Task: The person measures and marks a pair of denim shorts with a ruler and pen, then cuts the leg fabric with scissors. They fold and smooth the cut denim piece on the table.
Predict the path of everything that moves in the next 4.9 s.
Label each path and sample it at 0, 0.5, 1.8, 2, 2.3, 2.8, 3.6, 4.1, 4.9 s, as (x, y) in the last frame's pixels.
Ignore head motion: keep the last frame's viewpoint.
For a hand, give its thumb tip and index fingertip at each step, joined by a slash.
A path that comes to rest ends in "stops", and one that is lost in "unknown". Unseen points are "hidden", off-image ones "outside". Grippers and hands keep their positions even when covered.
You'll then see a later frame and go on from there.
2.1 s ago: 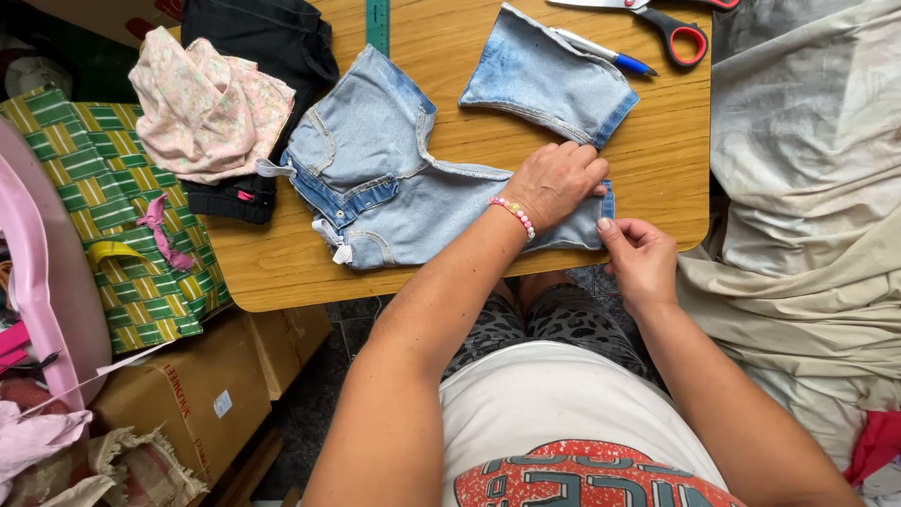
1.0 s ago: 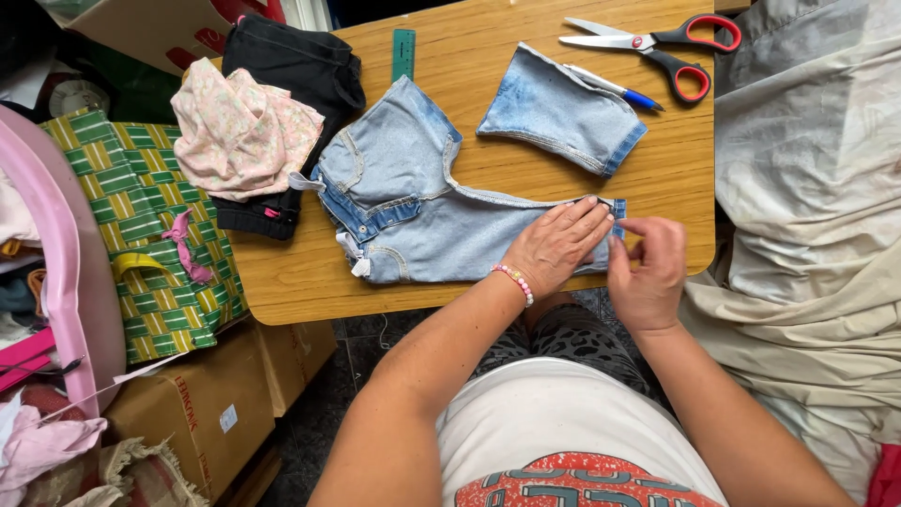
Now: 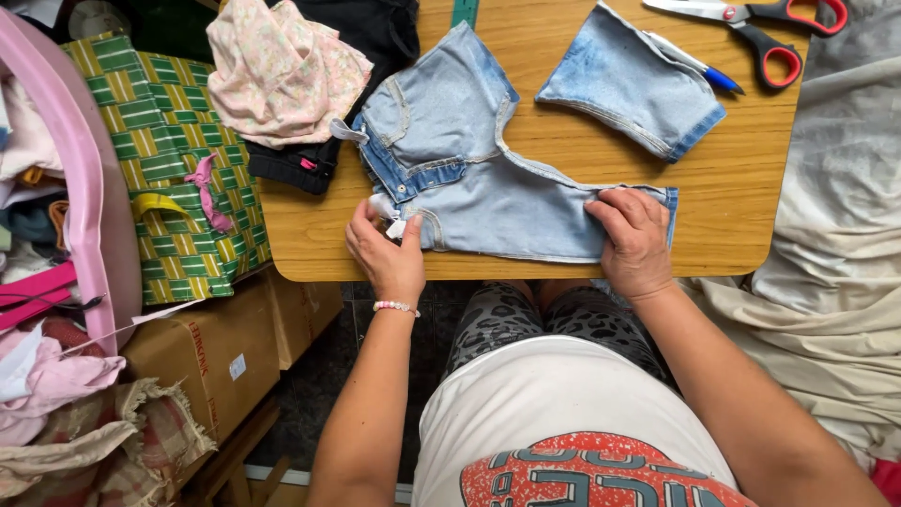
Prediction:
light blue jeans with one leg cut short: (489, 180) (496, 175) (491, 156) stops
left hand: (421, 219)/(367, 201) (411, 196)/(385, 196) (551, 230)/(557, 161) (546, 236)/(553, 158) (546, 244)/(540, 151) (546, 247)/(553, 164) (565, 217)/(572, 156) (558, 234)/(568, 150) (567, 252)/(574, 151)
right hand: (610, 214)/(590, 210) (591, 221)/(596, 198) (583, 230)/(594, 182) (541, 202)/(530, 175) (538, 226)/(551, 168) (578, 243)/(625, 166) (579, 243)/(625, 167) (555, 200)/(551, 168) (602, 245)/(619, 176)

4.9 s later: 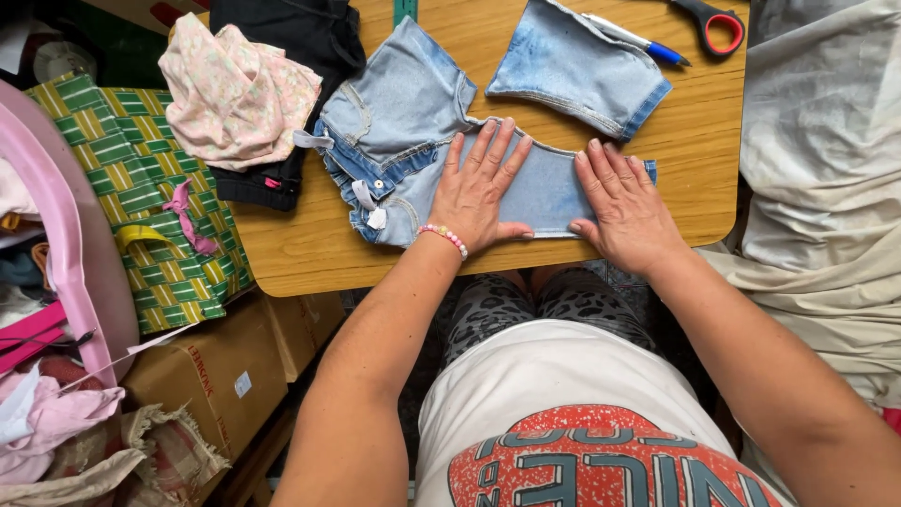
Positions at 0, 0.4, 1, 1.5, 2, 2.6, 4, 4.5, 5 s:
cut-off denim leg piece: (577, 70) (577, 70) (577, 70) (571, 70) (597, 117) (553, 186) (558, 259) (575, 262) (569, 302)
left hand: (535, 240)/(529, 139) (533, 241)/(529, 142) (529, 243)/(539, 144) (542, 209)/(528, 123) (543, 86)/(527, 37) (452, 163)/(469, 172) (515, 233)/(518, 224) (548, 247)/(543, 229) (553, 276)/(554, 232)
right hand: (570, 229)/(578, 159) (583, 243)/(572, 182) (588, 259)/(585, 180) (642, 80)/(647, 103) (666, 143)/(658, 109) (616, 224)/(623, 161) (595, 225)/(609, 215) (591, 241)/(610, 236) (577, 260)/(578, 273)

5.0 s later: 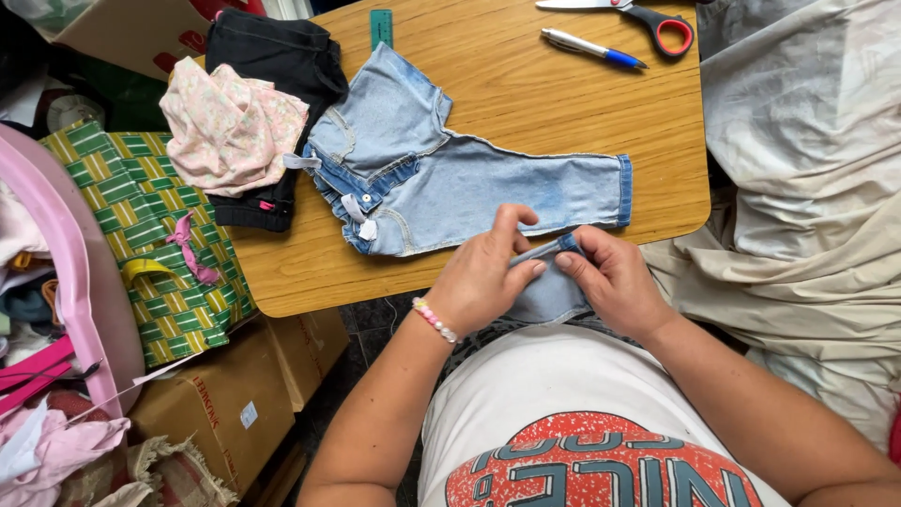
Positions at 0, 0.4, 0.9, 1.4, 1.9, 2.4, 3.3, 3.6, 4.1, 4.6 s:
cut-off denim leg piece: (549, 287) (543, 247) (552, 225) (555, 198) (567, 186) (554, 189) stops
left hand: (535, 267)/(531, 224) (473, 228)/(480, 227) (482, 190)/(486, 212) (493, 166)/(490, 183) (567, 176)/(566, 149) (608, 169)/(611, 157) (612, 159)/(614, 155) stops
right hand: (558, 252)/(561, 264) (612, 219)/(607, 221) (627, 189)/(632, 198) (610, 168)/(635, 171) (606, 228)/(652, 188) (606, 231)/(620, 218) (623, 220)/(627, 218) stops

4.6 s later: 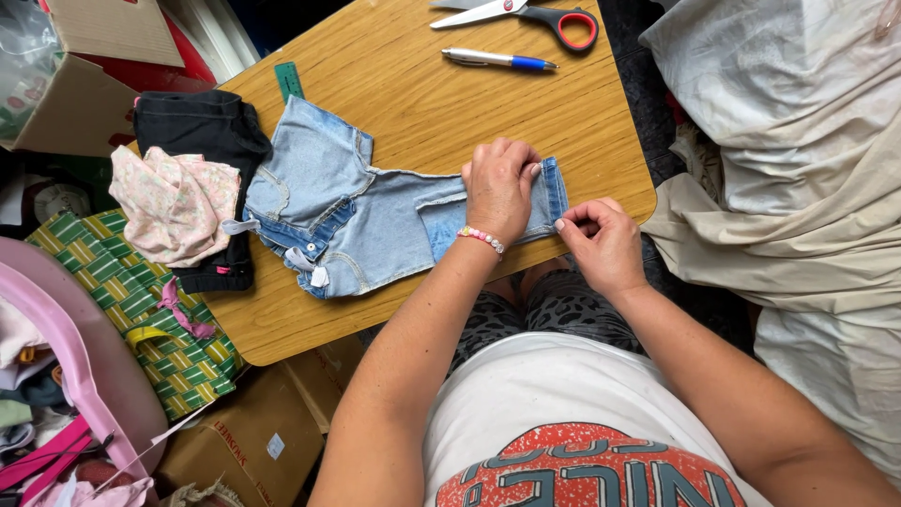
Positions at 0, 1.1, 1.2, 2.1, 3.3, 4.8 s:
blue and silver pen: (498, 59) (498, 59) (498, 59) (498, 59) (436, 206) (437, 188)
left hand: (539, 168)/(536, 167) (480, 217)/(480, 195) (484, 220)/(479, 192) (512, 242)/(469, 183) (521, 247)/(480, 211) (522, 252)/(478, 204)
right hand: (563, 223)/(567, 220) (569, 222)/(573, 218) (570, 221)/(574, 217) (572, 139)/(582, 140) (425, 220)/(418, 218) (425, 198)/(418, 195)

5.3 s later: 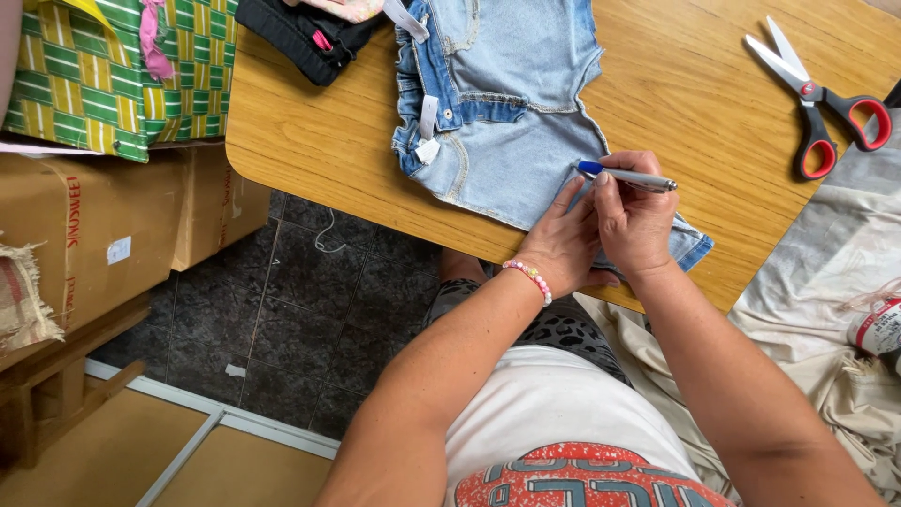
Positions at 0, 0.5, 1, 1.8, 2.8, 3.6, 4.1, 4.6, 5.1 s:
cut-off denim leg piece: (622, 225) (622, 225) (622, 225) (622, 225) (726, 137) (759, 139) stops
blue and silver pen: (625, 175) (591, 196) (569, 190) (653, 167) (873, 149) (641, 258) (646, 280) (561, 271) (524, 258)
teal plastic ruler: outside outside outside outside outside outside outside (549, 179) (555, 178)
left hand: (622, 286)/(614, 211) (625, 279)/(601, 228) (623, 274)/(590, 240) (614, 286)/(626, 201) outside outside outside (577, 154)/(579, 146) (584, 146)/(585, 132)
right hand: (606, 169)/(603, 163) (571, 208)/(565, 199) (557, 206)/(549, 199) (623, 162)/(614, 144) (795, 165)/(845, 137) (600, 254)/(626, 237) (605, 269)/(635, 254) (543, 256)/(545, 248) (511, 255)/(513, 239)

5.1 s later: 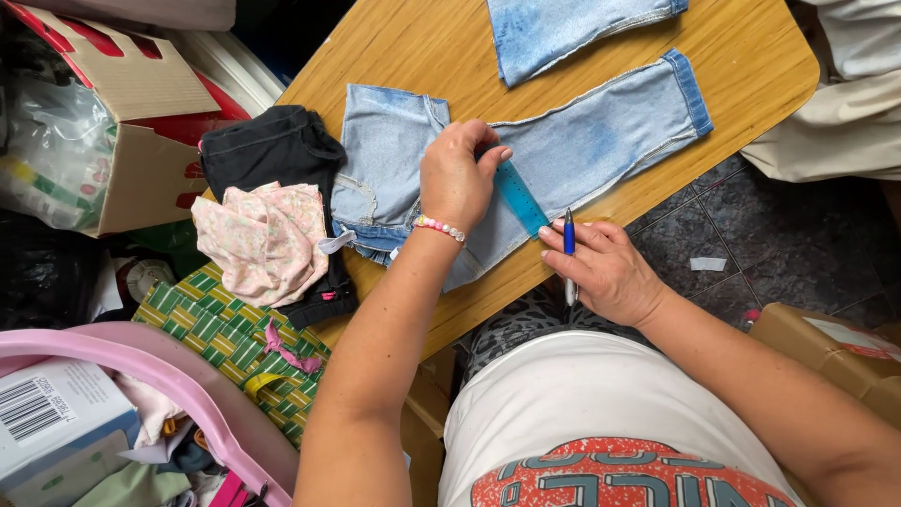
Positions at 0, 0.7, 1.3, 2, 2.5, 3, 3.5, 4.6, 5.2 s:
blue and silver pen: (569, 255) (569, 250) (565, 248) (560, 241) (562, 242) (562, 242) (563, 242) (566, 241) (588, 226)
teal plastic ruler: (515, 192) (516, 184) (514, 177) stops
left hand: (505, 149)/(494, 143) (495, 169)/(492, 143) (506, 172)/(486, 129) (504, 168)/(478, 111) (505, 169)/(479, 113) (506, 167)/(480, 117) (507, 168)/(481, 118) (529, 211)/(479, 120) (528, 213)/(480, 122)
right hand: (556, 266)/(544, 255) (554, 265)/(542, 252) (553, 267)/(541, 248) (553, 265)/(537, 243) (555, 266)/(537, 244) (556, 266)/(539, 244) (555, 266)/(538, 244) (554, 268)/(542, 247) (563, 249)/(559, 224)

